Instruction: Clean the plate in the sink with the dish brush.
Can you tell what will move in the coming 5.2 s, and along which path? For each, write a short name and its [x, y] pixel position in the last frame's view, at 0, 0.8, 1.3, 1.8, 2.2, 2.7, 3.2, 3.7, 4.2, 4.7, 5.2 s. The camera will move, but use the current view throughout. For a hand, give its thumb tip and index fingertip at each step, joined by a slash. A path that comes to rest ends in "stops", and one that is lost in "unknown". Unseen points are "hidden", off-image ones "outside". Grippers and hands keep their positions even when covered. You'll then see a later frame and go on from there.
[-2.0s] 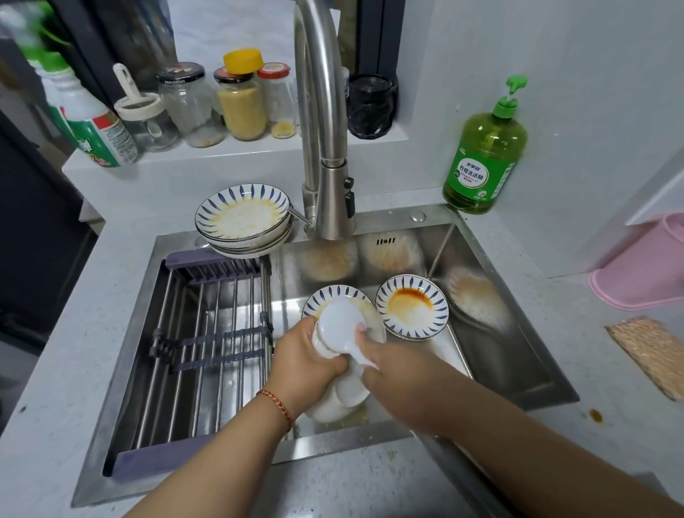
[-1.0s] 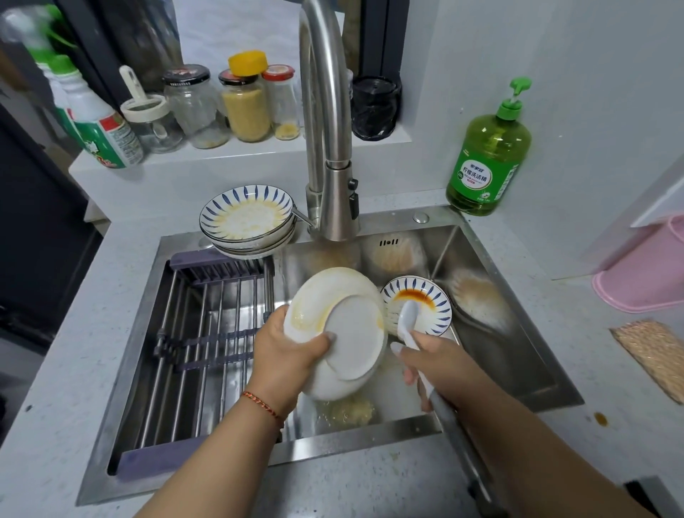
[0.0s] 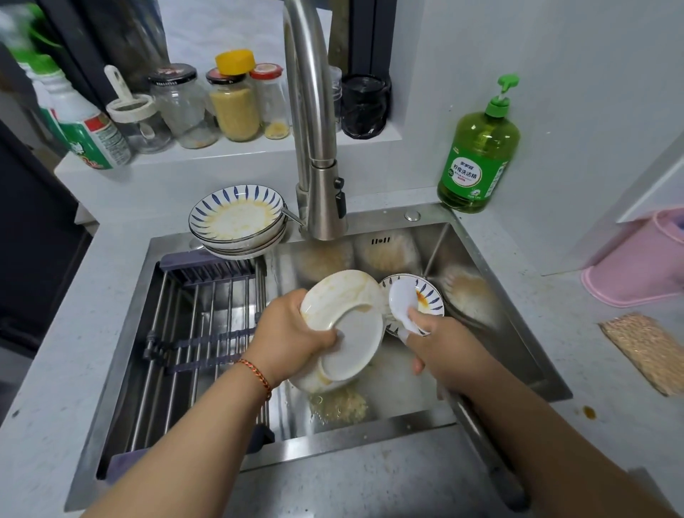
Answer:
white plate with blue-striped rim: [339, 330] [330, 345] [331, 342] [325, 333] [332, 336] [336, 345] [326, 357] [331, 356] [320, 348] [326, 328] [331, 349]
dish brush with white head and long gray handle: [450, 387] [418, 391] [429, 375] [427, 378] [415, 389] [438, 370] [392, 414] [393, 418] [413, 392] [405, 398] [424, 362]
left hand: [341, 337]/[324, 315] [338, 346]/[325, 327] [334, 345]/[320, 322] [322, 332]/[302, 312] [322, 343]/[309, 318] [333, 350]/[323, 323] [347, 353]/[334, 341] [339, 358]/[327, 339] [328, 349]/[311, 324] [320, 334]/[302, 311] [318, 348]/[319, 322]
right hand: [399, 328]/[399, 301] [368, 333]/[359, 292] [378, 324]/[370, 300] [375, 330]/[378, 304] [370, 339]/[378, 328] [385, 330]/[393, 288] [335, 354]/[328, 316] [337, 356]/[331, 312] [359, 337]/[357, 311] [366, 339]/[375, 349] [368, 345]/[376, 308]

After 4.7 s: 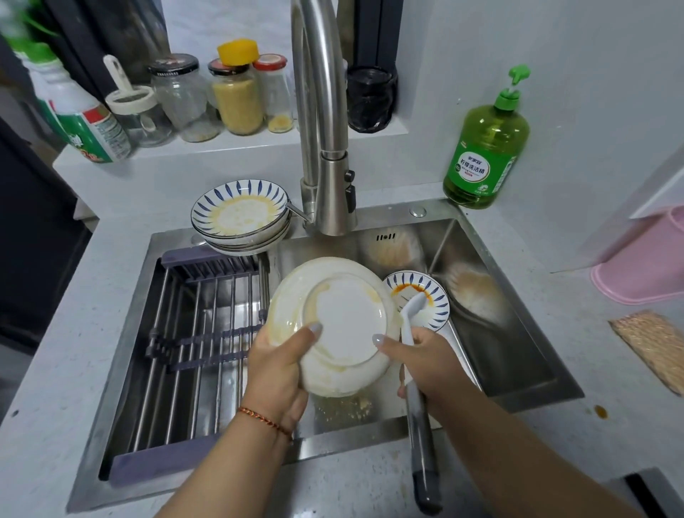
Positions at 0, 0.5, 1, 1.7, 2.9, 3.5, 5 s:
white plate with blue-striped rim: [333, 326] [339, 348] [329, 324] [333, 328] [317, 320] [311, 317] [228, 182]
dish brush with white head and long gray handle: [416, 397] [435, 361] [436, 374] [441, 374] [410, 412] [423, 419] [422, 387]
left hand: [328, 332]/[309, 308] [326, 347]/[326, 320] [330, 336]/[318, 315] [329, 340]/[322, 314] [311, 320]/[302, 297] [297, 313]/[288, 297] [226, 212]/[213, 206]
right hand: [375, 337]/[384, 347] [377, 344]/[385, 305] [392, 325]/[379, 315] [389, 324]/[383, 300] [358, 349]/[344, 307] [371, 358]/[361, 316] [383, 359]/[374, 323]

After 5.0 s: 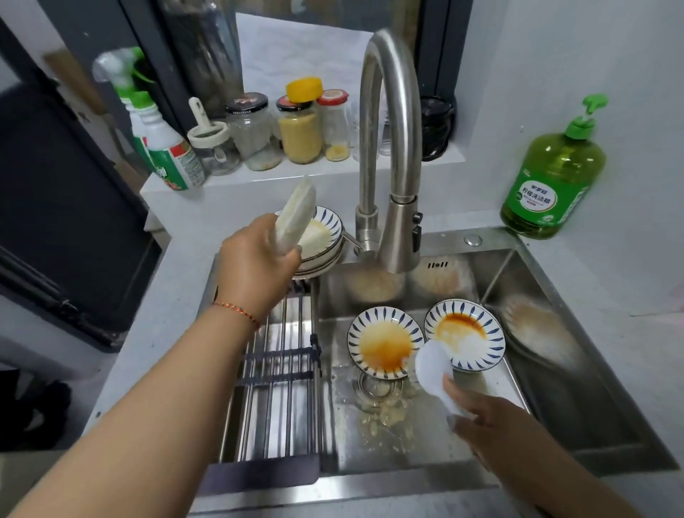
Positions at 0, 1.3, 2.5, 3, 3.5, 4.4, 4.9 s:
white plate with blue-striped rim: [295, 217] [294, 231] stops
white plate with blue-striped rim: [385, 342] [385, 342] [385, 334] [377, 353] [402, 360] [408, 375] [410, 382]
dish brush with white head and long gray handle: [486, 440] [477, 427] [511, 420] [508, 425] [477, 405] [439, 424] [454, 431]
left hand: [292, 245]/[282, 241] [331, 282]/[330, 268] [377, 360]/[379, 356] [367, 359]/[374, 357] [361, 343]/[378, 348] [356, 344]/[377, 344] [355, 346]/[378, 348]
right hand: [443, 405]/[432, 363] [431, 382]/[432, 356] [470, 383]/[468, 360] [460, 387]/[457, 361] [443, 368]/[438, 365] [393, 368]/[384, 361] [410, 378]/[397, 370]

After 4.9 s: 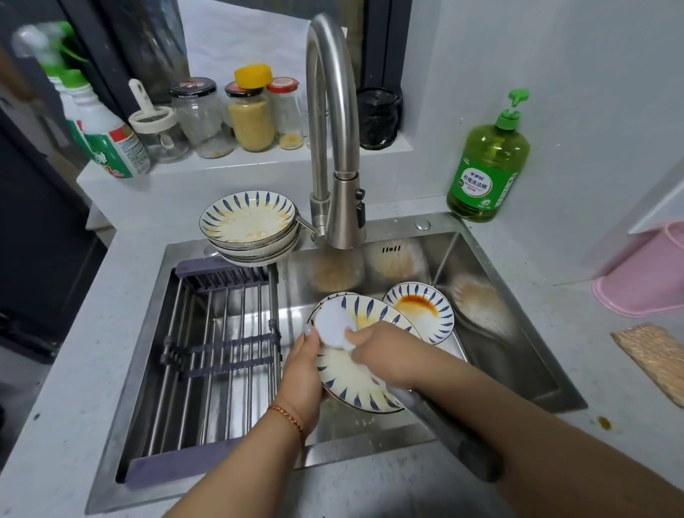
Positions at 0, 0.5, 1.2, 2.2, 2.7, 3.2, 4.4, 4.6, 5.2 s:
white plate with blue-striped rim: [363, 354] [365, 361] [379, 354] [352, 339] [346, 330] [348, 330] [343, 341] [349, 349] [347, 365]
dish brush with white head and long gray handle: [403, 392] [444, 373] [441, 364] [474, 392] [441, 413] [447, 369] [442, 374] [435, 386] [432, 413]
left hand: [311, 324]/[334, 325] [308, 331]/[331, 331] [320, 324]/[342, 322] [299, 315]/[319, 311] [303, 318]/[318, 306] [302, 324]/[315, 314] [336, 362]/[329, 346] [343, 363]/[334, 352] [353, 361]/[341, 343]
right hand: [362, 348]/[352, 343] [408, 346]/[401, 344] [404, 325]/[395, 323] [420, 355]/[410, 348] [397, 387]/[387, 380] [398, 326]/[417, 345] [405, 320]/[400, 332] [390, 331]/[396, 354] [367, 345]/[360, 315]

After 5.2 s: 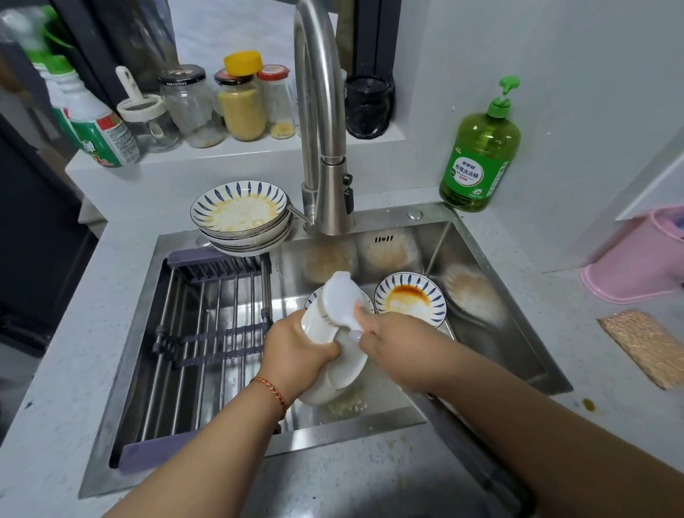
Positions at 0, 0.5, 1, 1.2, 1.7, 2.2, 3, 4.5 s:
white plate with blue-striped rim: [335, 347] [339, 356] [332, 318] [341, 320] [335, 335] stops
dish brush with white head and long gray handle: [419, 395] [416, 406] [428, 390] [432, 380] [459, 368] [413, 408] [448, 380] [427, 413]
left hand: [343, 346]/[331, 328] [353, 357]/[339, 339] [321, 323]/[305, 303] [337, 335]/[318, 305] [333, 340]/[322, 316] [344, 343]/[334, 318] [334, 340]/[317, 314] [341, 342]/[333, 322]
right hand: [356, 330]/[350, 301] [351, 345]/[341, 309] [380, 329]/[383, 333] [382, 330]/[389, 312] [406, 321]/[413, 290] [349, 342]/[338, 298] [385, 326]/[379, 304] [367, 338]/[359, 297]

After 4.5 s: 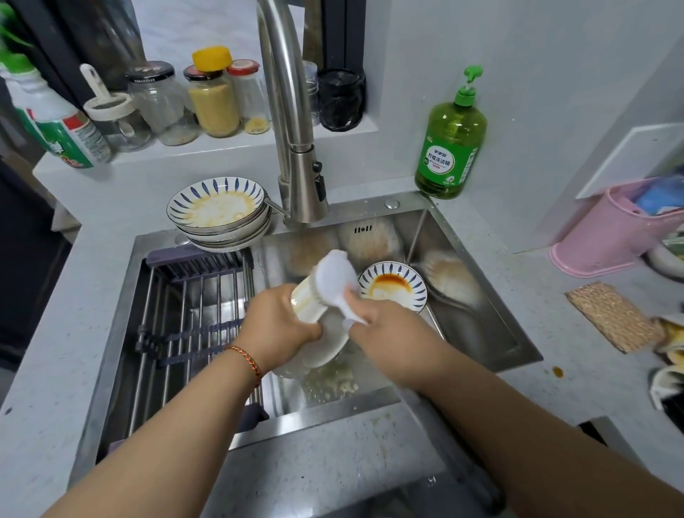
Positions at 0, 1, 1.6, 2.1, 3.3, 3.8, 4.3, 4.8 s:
white plate with blue-striped rim: [316, 324] [289, 287] [317, 318] [300, 305] [293, 309] [293, 305] [289, 299] [287, 291]
dish brush with white head and long gray handle: [404, 385] [399, 384] [410, 360] [428, 365] [399, 394] [409, 371] [376, 404] [411, 345]
left hand: [321, 327]/[313, 307] [287, 295]/[267, 274] [297, 325]/[293, 291] [295, 315]/[278, 288] [285, 303]/[273, 285] [283, 302]/[271, 278] [283, 290]/[262, 277] [268, 286]/[258, 273]
right hand: [344, 319]/[336, 281] [351, 324]/[346, 314] [355, 320]/[362, 288] [379, 313]/[375, 305] [346, 335]/[336, 301] [351, 318]/[344, 287] [323, 341]/[317, 303] [360, 293]/[356, 270]

